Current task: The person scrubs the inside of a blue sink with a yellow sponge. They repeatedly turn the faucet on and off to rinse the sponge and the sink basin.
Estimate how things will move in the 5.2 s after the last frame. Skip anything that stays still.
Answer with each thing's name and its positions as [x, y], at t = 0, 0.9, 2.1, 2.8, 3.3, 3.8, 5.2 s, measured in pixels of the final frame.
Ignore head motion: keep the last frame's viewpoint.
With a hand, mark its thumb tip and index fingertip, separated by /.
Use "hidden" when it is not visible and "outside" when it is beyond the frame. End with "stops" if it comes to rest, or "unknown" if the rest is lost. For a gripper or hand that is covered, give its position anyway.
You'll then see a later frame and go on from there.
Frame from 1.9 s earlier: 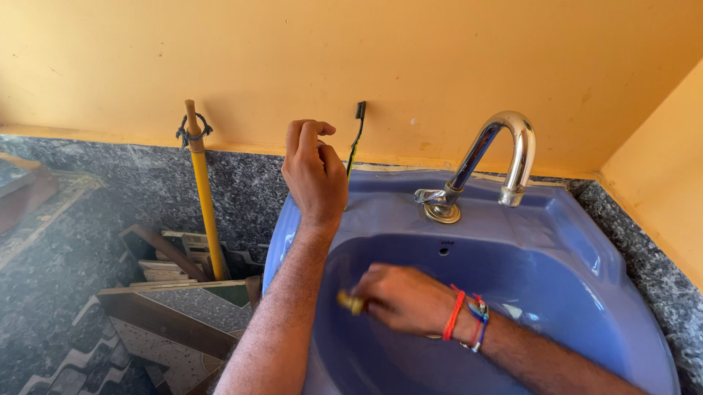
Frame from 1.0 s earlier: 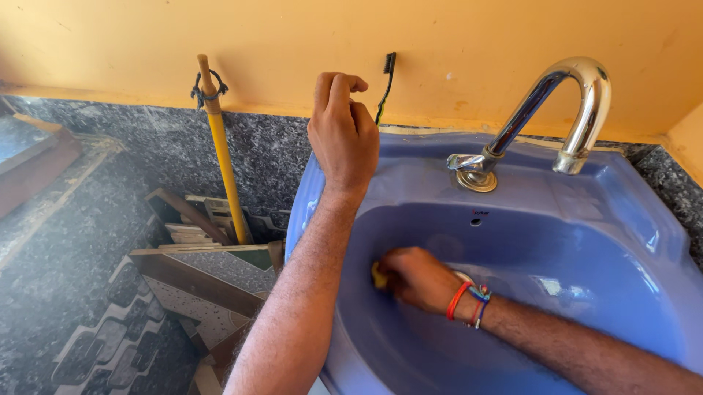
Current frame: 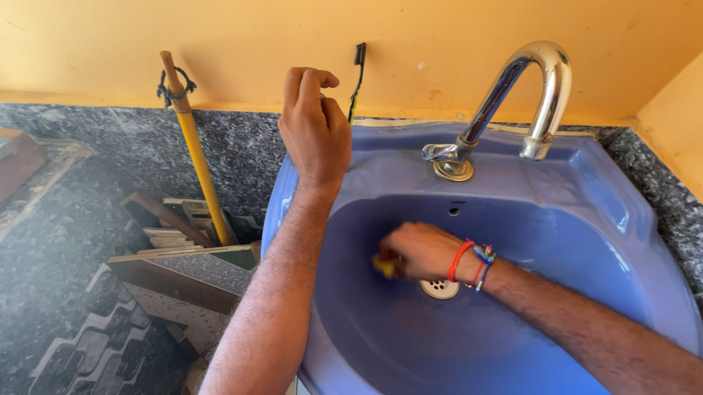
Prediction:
yellow sponge: [384, 266] [398, 275] [430, 368] [389, 325] [445, 257] [469, 232] [566, 157]
left hand: [316, 102]/[332, 87] [320, 103]/[335, 90] [324, 105]/[339, 93] [330, 108]/[343, 96] [332, 106]/[348, 95] [336, 114]/[351, 104] [455, 147]/[441, 145]
right hand: [402, 278]/[390, 267] [414, 284]/[398, 270] [428, 369]/[420, 355] [392, 334]/[376, 310] [440, 270]/[431, 255] [468, 247]/[457, 232] [570, 153]/[568, 148]

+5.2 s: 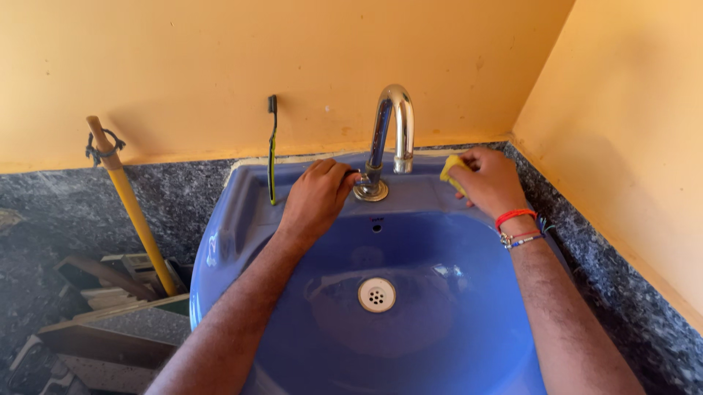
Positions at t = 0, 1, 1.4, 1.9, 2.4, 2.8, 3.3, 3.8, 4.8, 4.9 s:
yellow sponge: [454, 171] [461, 166] [461, 165] [458, 168] [435, 211] [392, 281] [399, 361] [361, 376] [376, 354] [409, 346]
left hand: [357, 176]/[348, 174] [357, 169]/[345, 170] [356, 181]/[348, 174] [356, 180]/[351, 173] [356, 180]/[351, 174] [338, 177]/[341, 158] [327, 179]/[332, 152] [321, 174]/[324, 149] stops
right hand: [453, 168]/[455, 164] [459, 162]/[463, 158] [458, 162]/[463, 157] [457, 165]/[461, 160] [435, 208]/[433, 202] [403, 281]/[396, 276] [400, 373]/[389, 356] [360, 376]/[360, 363] [387, 357]/[375, 354] [417, 349]/[406, 342]

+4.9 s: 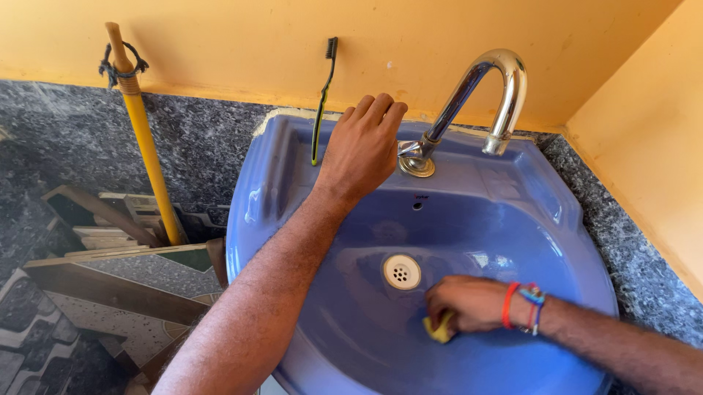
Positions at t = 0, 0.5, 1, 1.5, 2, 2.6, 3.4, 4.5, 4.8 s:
yellow sponge: [440, 327] [393, 299] [346, 272] [386, 348] [394, 250] [457, 334] [441, 276] [364, 259] [369, 253]
left hand: [386, 136]/[399, 110] [386, 135]/[399, 110] [367, 117]/[379, 87] [360, 115]/[371, 78] [369, 119]/[379, 87] [370, 122]/[383, 90] [373, 119]/[383, 99] [368, 119]/[377, 103] [365, 117]/[373, 96]
right hand: [449, 330]/[437, 322] [455, 277]/[452, 274] [360, 281]/[347, 277] [389, 356]/[380, 345] [411, 255]/[400, 253] [459, 345]/[445, 333] [457, 283]/[450, 275] [373, 269]/[361, 263] [380, 261]/[371, 258]

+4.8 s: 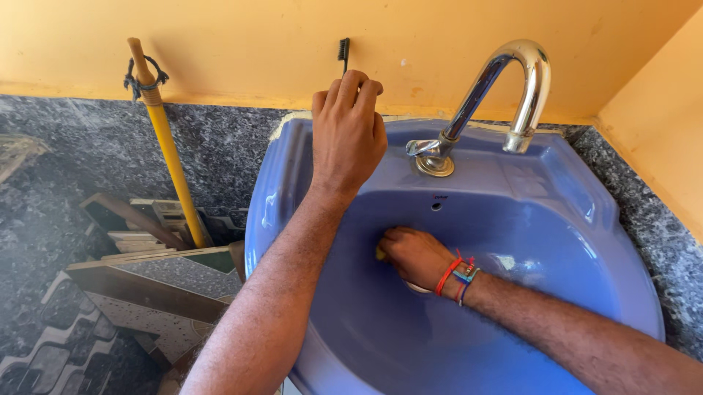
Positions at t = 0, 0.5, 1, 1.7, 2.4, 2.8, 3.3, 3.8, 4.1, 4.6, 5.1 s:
yellow sponge: [381, 251] [387, 267] [439, 244] [441, 237] [439, 232] [441, 232] [458, 221] [503, 157] [501, 163] [427, 177] [451, 223]
left hand: [370, 114]/[377, 92] [368, 118]/[378, 100] [365, 119]/[376, 103] [365, 125]/[379, 108] [367, 125]/[382, 111] [366, 125]/[381, 111] [370, 126]/[384, 112] [375, 127]/[388, 113] [375, 127]/[389, 113] [372, 123]/[385, 110] [372, 121]/[385, 108]
right hand: [392, 258]/[383, 256] [389, 277]/[380, 262] [456, 250]/[434, 255] [437, 250]/[426, 244] [442, 240]/[435, 242] [446, 239]/[438, 239] [453, 232]/[443, 225] [501, 164]/[501, 139] [496, 172]/[494, 158] [441, 191]/[429, 175] [471, 253]/[465, 245]

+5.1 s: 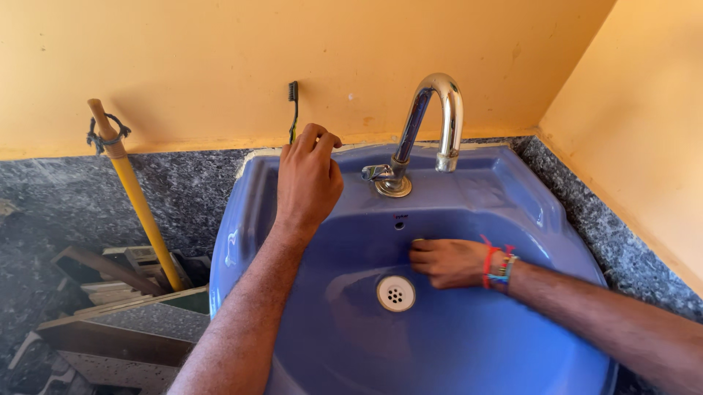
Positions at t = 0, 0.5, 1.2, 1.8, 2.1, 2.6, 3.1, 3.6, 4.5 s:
yellow sponge: [418, 244] [432, 272] [451, 313] [419, 297] [377, 348] [343, 310] [308, 299] [298, 279] [326, 314]
left hand: [325, 160]/[335, 147] [321, 159]/[330, 146] [322, 159]/[330, 147] [318, 158]/[326, 145] [316, 157]/[323, 144] [310, 156]/[318, 143] [275, 141]/[283, 133] [248, 135]/[259, 129] [260, 138]/[270, 132]
right hand: [440, 270]/[435, 264] [357, 267]/[331, 252] [452, 317]/[450, 310] [426, 309]/[420, 299] [388, 356]/[371, 354] [357, 317]/[343, 313] [324, 312]/[308, 302] [309, 292]/[298, 279] [324, 313]/[314, 307]

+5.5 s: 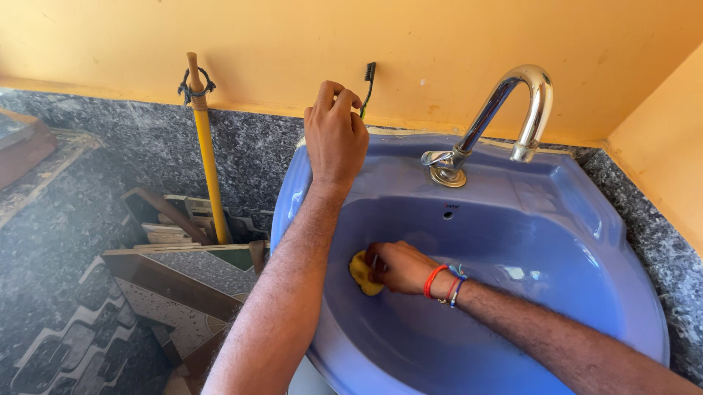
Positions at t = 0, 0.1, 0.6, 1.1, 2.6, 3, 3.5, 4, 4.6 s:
yellow sponge: [365, 273] [358, 279] [358, 280] [358, 307] [463, 336] [476, 324] [512, 263] [548, 201] [504, 175]
left hand: [344, 115]/[356, 109] [344, 114]/[356, 109] [346, 115]/[358, 110] [348, 115]/[358, 110] [361, 117]/[373, 112] [367, 115]/[378, 115] [371, 116]/[382, 115] [370, 119]/[381, 118] [445, 151]/[437, 150]
right hand: [373, 276]/[372, 267] [372, 280]/[357, 268] [359, 286]/[371, 270] [367, 307]/[349, 291] [472, 333]/[449, 327] [483, 329]/[475, 314] [508, 300]/[503, 296] [548, 210]/[543, 190] [497, 183]/[511, 172]

